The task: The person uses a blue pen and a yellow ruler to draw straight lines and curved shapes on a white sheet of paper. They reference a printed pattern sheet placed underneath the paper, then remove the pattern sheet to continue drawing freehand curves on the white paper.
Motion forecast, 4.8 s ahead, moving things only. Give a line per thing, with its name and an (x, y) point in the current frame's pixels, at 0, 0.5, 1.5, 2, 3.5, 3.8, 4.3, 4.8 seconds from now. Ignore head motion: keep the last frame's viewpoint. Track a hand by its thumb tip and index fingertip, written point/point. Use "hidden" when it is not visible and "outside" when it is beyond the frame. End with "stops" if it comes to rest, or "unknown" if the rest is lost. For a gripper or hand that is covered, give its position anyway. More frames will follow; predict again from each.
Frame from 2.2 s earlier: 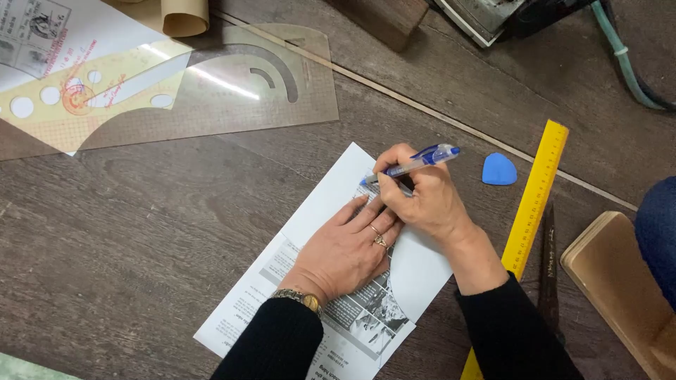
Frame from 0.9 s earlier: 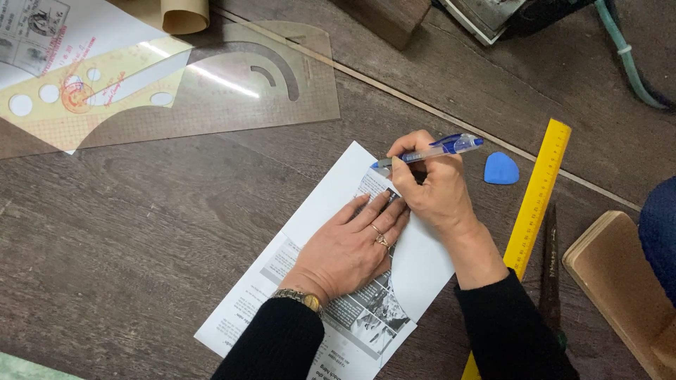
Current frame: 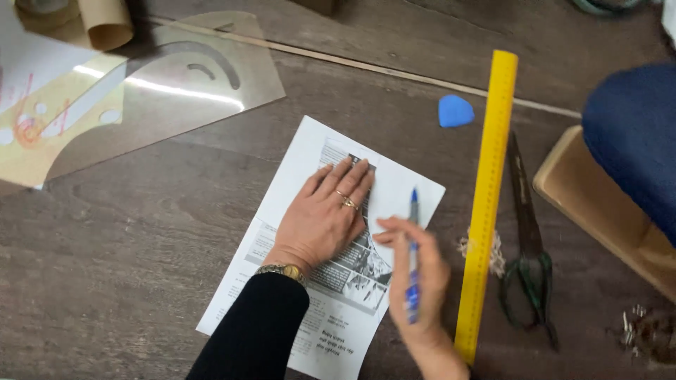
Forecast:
blue ballpoint pen: (413, 254) (361, 281) (363, 291) (363, 292) outside outside stops
yellow ruler: (485, 209) (485, 209) (485, 209) (485, 209) (374, 317) (359, 326) stops
left hand: (371, 219)/(373, 173) (358, 212)/(373, 177) (348, 265)/(365, 238) (344, 274)/(361, 238) (347, 274)/(348, 242) (341, 269)/(351, 249) (346, 273)/(367, 252) (348, 277)/(369, 250)
right hand: (396, 238)/(391, 224) (343, 273)/(354, 257) (369, 291)/(358, 258) (344, 278)/(356, 260) outside outside outside outside

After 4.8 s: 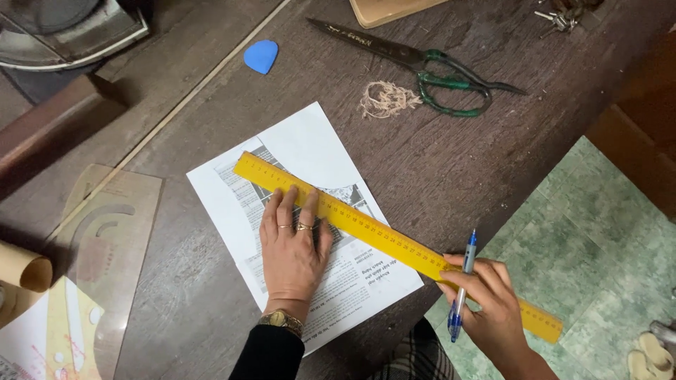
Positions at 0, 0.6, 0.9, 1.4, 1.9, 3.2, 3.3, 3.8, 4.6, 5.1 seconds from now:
blue ballpoint pen: (464, 285) (464, 283) (465, 283) (465, 283) (465, 283) (465, 282) (465, 281) (491, 261) (367, 153) (364, 155)
yellow ruler: (391, 243) (390, 239) (391, 239) (389, 239) (389, 239) (388, 237) (389, 237) (389, 237) (375, 231) (369, 229)
right hand: (439, 288)/(440, 272) (439, 283)/(441, 272) (440, 285)/(440, 272) (442, 283)/(442, 272) (442, 282)/(442, 273) (441, 282)/(442, 272) (442, 281)/(442, 271) (473, 247)/(469, 223) (345, 158)/(336, 147) (346, 159)/(336, 166)

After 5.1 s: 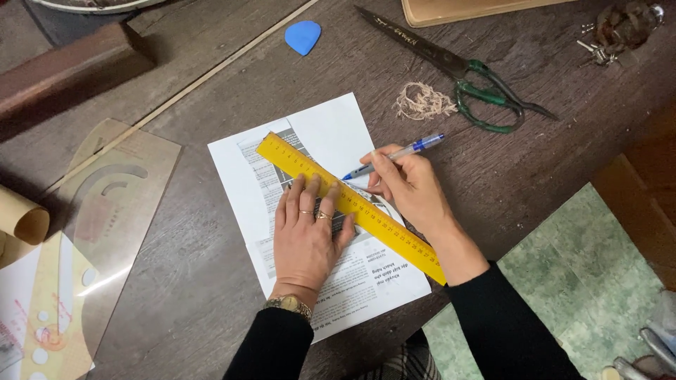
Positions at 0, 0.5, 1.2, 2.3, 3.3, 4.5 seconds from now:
blue ballpoint pen: (394, 156) (392, 156) (385, 155) (401, 168) (443, 212) (380, 162)
yellow ruler: (388, 232) (387, 230) (385, 230) (393, 234) (401, 243) (392, 237)
left hand: (352, 215)/(335, 187) (353, 214)/(336, 186) (353, 214)/(336, 186) (372, 229)/(338, 187) (371, 230)/(339, 210) (371, 226)/(337, 205)
right hand: (376, 157)/(362, 163) (372, 157)/(362, 163) (363, 159)/(356, 165) (382, 177)/(373, 182) (419, 215)/(413, 219) (361, 172)/(358, 175)

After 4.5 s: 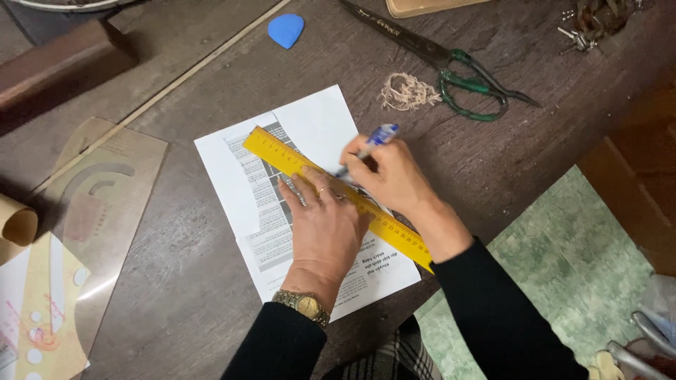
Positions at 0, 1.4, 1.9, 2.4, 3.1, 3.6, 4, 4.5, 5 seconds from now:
blue ballpoint pen: (367, 151) (386, 237) (388, 237) (389, 237) (355, 264) (393, 290) (435, 312) (440, 313) (440, 312)
yellow ruler: (381, 225) (395, 236) (394, 239) (396, 240) (372, 268) (363, 273) (365, 275) (361, 271) (360, 270)
left hand: (360, 215)/(327, 196) (366, 225)/(325, 177) (327, 240)/(314, 214) (322, 263)/(303, 228) (324, 264)/(294, 240) (326, 266)/(301, 226) stops
right hand: (348, 162)/(345, 164) (373, 240)/(364, 225) (372, 238)/(365, 231) (371, 239)/(367, 232) (348, 270)/(335, 261) (368, 299)/(372, 276) (404, 314)/(411, 299) (408, 314)/(415, 303) (408, 313)/(418, 302)

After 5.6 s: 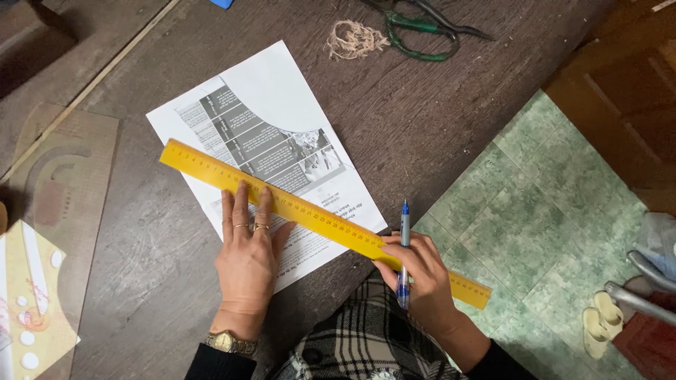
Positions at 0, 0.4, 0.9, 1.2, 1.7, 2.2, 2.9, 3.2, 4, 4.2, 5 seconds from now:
blue ballpoint pen: (405, 254) (404, 255) (405, 257) (404, 257) (404, 257) (409, 207) (330, 99) (306, 125) (273, 130) (267, 125) (308, 156)
left hand: (292, 225)/(264, 189) (290, 223)/(263, 189) (293, 224)/(264, 188) (293, 223)/(263, 187) (295, 224)/(263, 188) (297, 217)/(263, 189) (304, 219)/(273, 189) (305, 217)/(272, 189) (310, 219)/(272, 188) stops
right hand: (375, 259)/(380, 246) (375, 262)/(380, 251) (374, 265)/(381, 254) (375, 264)/(381, 251) (374, 263)/(380, 252) (396, 203)/(379, 197) (322, 91)/(303, 85) (302, 118)/(281, 119) (250, 142)/(241, 146) (242, 146)/(235, 151) (288, 170)/(284, 172)

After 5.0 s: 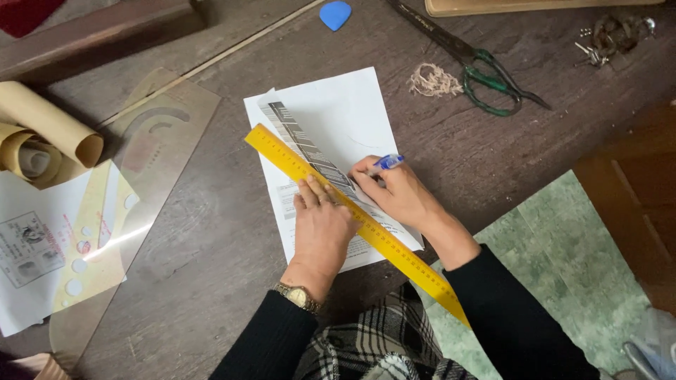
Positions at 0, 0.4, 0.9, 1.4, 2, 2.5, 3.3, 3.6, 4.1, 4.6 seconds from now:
blue ballpoint pen: (378, 168) (422, 202) (456, 233) (450, 236) (452, 236) (459, 235) (382, 244) stops
yellow ruler: (364, 226) (372, 232) (373, 233) (373, 235) (370, 230) (369, 228) (356, 222) (355, 221) (350, 226) (346, 225)
printed paper pattern sheet: (331, 182) (332, 184) (332, 180) (334, 179) (329, 177) (331, 177) (318, 191) (317, 188) stops
left hand: (357, 225)/(327, 190) (357, 225)/(327, 190) (358, 225)/(327, 188) (358, 223)/(325, 182) (357, 225)/(327, 188) (358, 225)/(327, 187) (337, 225)/(331, 191) stops
right hand: (359, 176)/(352, 177) (399, 207)/(390, 208) (430, 243)/(422, 241) (431, 240)/(421, 243) (431, 242)/(425, 242) (444, 240)/(436, 241) (367, 237)/(364, 238) (365, 237)/(361, 236) stops

